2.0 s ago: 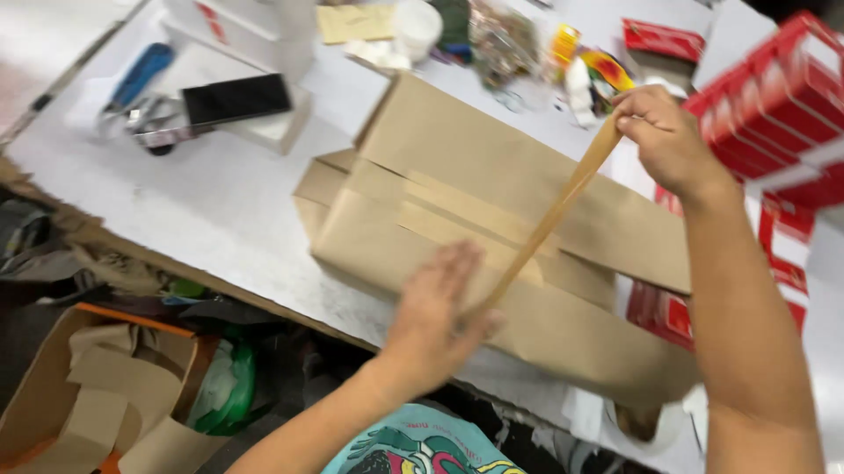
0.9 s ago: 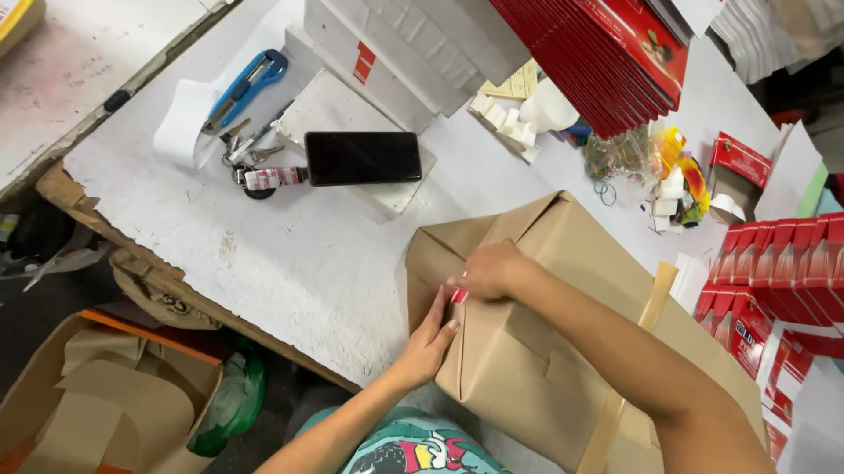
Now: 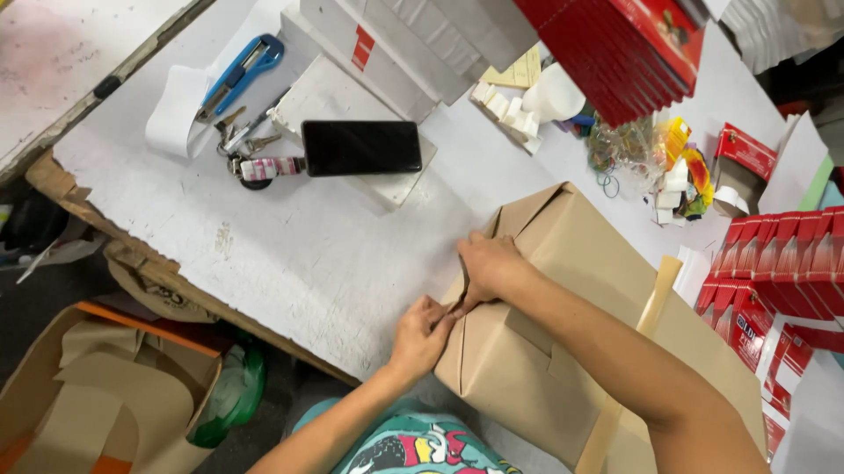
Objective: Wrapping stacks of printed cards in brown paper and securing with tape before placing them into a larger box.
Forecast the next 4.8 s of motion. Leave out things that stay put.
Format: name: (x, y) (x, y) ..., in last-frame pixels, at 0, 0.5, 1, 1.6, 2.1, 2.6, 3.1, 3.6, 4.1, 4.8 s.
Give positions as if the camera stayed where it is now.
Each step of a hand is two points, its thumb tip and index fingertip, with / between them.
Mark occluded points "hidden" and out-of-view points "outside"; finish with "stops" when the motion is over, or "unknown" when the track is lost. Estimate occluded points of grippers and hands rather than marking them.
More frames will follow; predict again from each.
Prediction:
brown paper package of red cards: (587, 336) (583, 338) (588, 336) (589, 335) (595, 336) (593, 332) (590, 332) (589, 332) (597, 373) (609, 360)
left hand: (453, 316)/(455, 308) (454, 318)/(463, 310) (455, 304)/(457, 290) (453, 308)/(465, 281) (455, 306)/(471, 284) (461, 297)/(463, 280) (461, 309)/(472, 295) (455, 299)/(469, 302) (482, 260)/(485, 270) (474, 247)/(487, 268)
right hand: (466, 315)/(464, 235) (500, 261)/(501, 259) (489, 254)/(486, 242) (489, 248)/(478, 244) (492, 252)/(477, 245) (490, 256)/(486, 253) (497, 249)/(490, 256) (493, 262)/(489, 239) (656, 320)/(651, 301) unknown

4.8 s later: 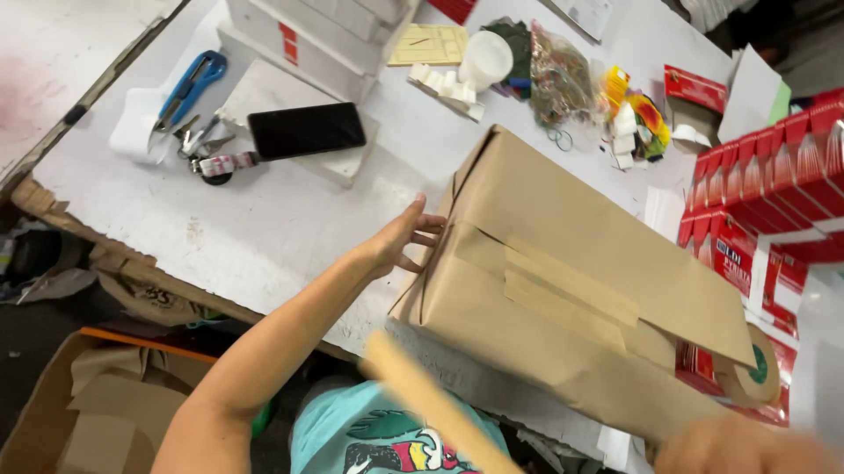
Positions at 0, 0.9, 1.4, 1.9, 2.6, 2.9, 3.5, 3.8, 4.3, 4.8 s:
brown paper package of red cards: (567, 283) (545, 286) (543, 288) (542, 288) (544, 286) (544, 292) (538, 260) (545, 264) stops
strip of brown tape: hidden (428, 250) (432, 251) (434, 244) (440, 236) (442, 238) (416, 212) (420, 212) (420, 212) hidden
left hand: (421, 197)/(445, 223) (429, 232)/(433, 244) (434, 231)/(436, 247) (425, 233)/(421, 211) (438, 208)/(450, 182) (467, 150)/(482, 145) (385, 308)/(400, 269) (382, 292)/(397, 269) (395, 342)/(381, 295) (512, 420)/(511, 398)

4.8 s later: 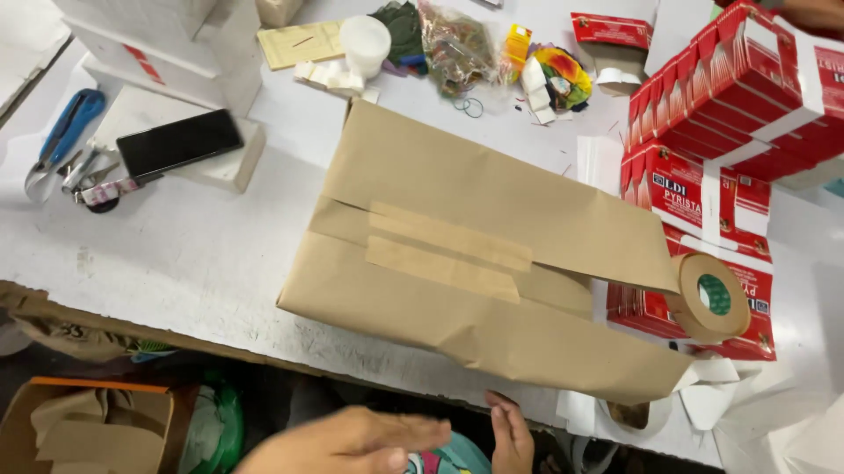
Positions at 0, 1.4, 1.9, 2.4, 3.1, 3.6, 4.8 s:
brown paper package of red cards: (481, 250) (460, 242) (591, 218) outside (568, 253) (675, 217) (564, 258)
left hand: (397, 426)/(423, 398) (455, 209)/(461, 194) (428, 123)/(444, 68) unknown

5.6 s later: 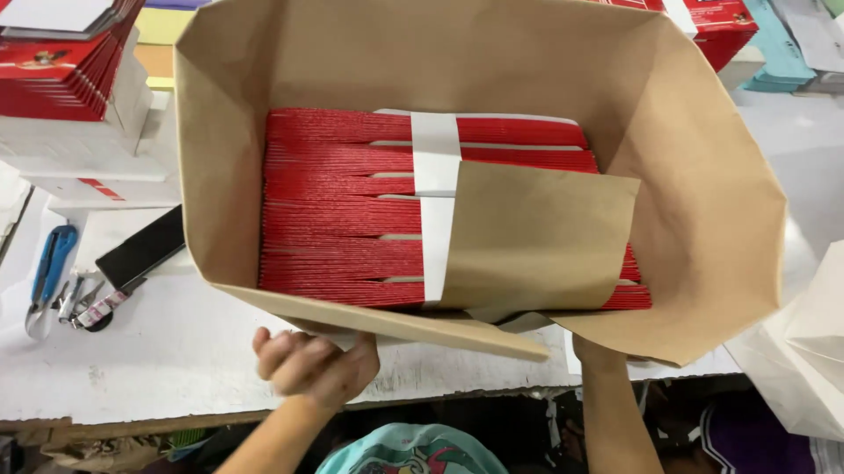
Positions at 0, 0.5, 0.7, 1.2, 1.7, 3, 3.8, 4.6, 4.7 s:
brown paper package of red cards: (468, 191) (446, 215) (465, 227) (464, 258) (445, 251) (441, 236) (437, 219) (447, 218) (446, 218)
left hand: (384, 327)/(359, 334) (365, 322)/(391, 294) (383, 312)/(391, 273) (421, 303)/(400, 248) (294, 286)/(293, 172) (263, 209)/(277, 218) (507, 353)/(487, 258) (531, 264)/(540, 198) (540, 261)/(546, 206)
right hand: (652, 302)/(648, 308) (597, 344)/(572, 336) (545, 327)/(564, 273) (491, 276)/(526, 216) (420, 265)/(501, 185) (437, 261)/(440, 208) (441, 283)/(441, 201) (565, 138)/(586, 91) (564, 131)/(595, 90)

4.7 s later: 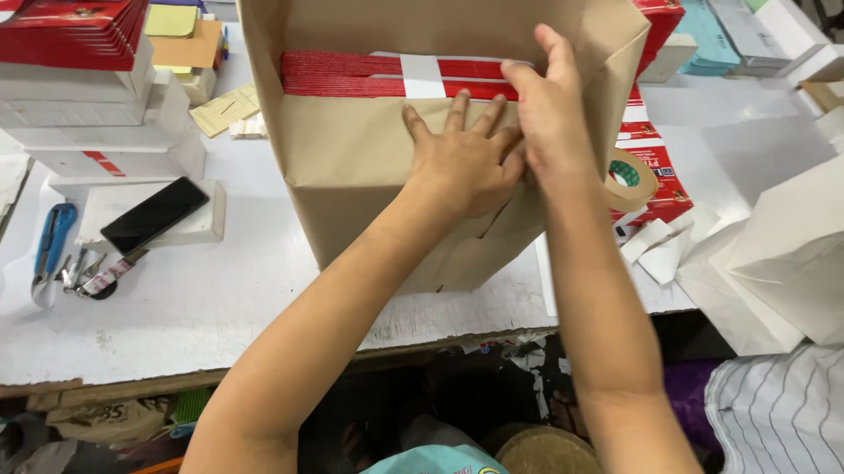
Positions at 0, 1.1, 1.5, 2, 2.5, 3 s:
brown paper package of red cards: (435, 138) (420, 130) (408, 135) (415, 136) (406, 138) (406, 127)
left hand: (518, 156)/(520, 117) (535, 136)/(548, 98) (540, 141)/(514, 44) (522, 142)/(504, 15) (562, 84)/(505, 52) outside
right hand: (530, 53)/(554, 22) (565, 125)/(566, 93) (545, 135)/(549, 84) (551, 127)/(551, 84) (518, 149)/(517, 103) (516, 146)/(504, 103)

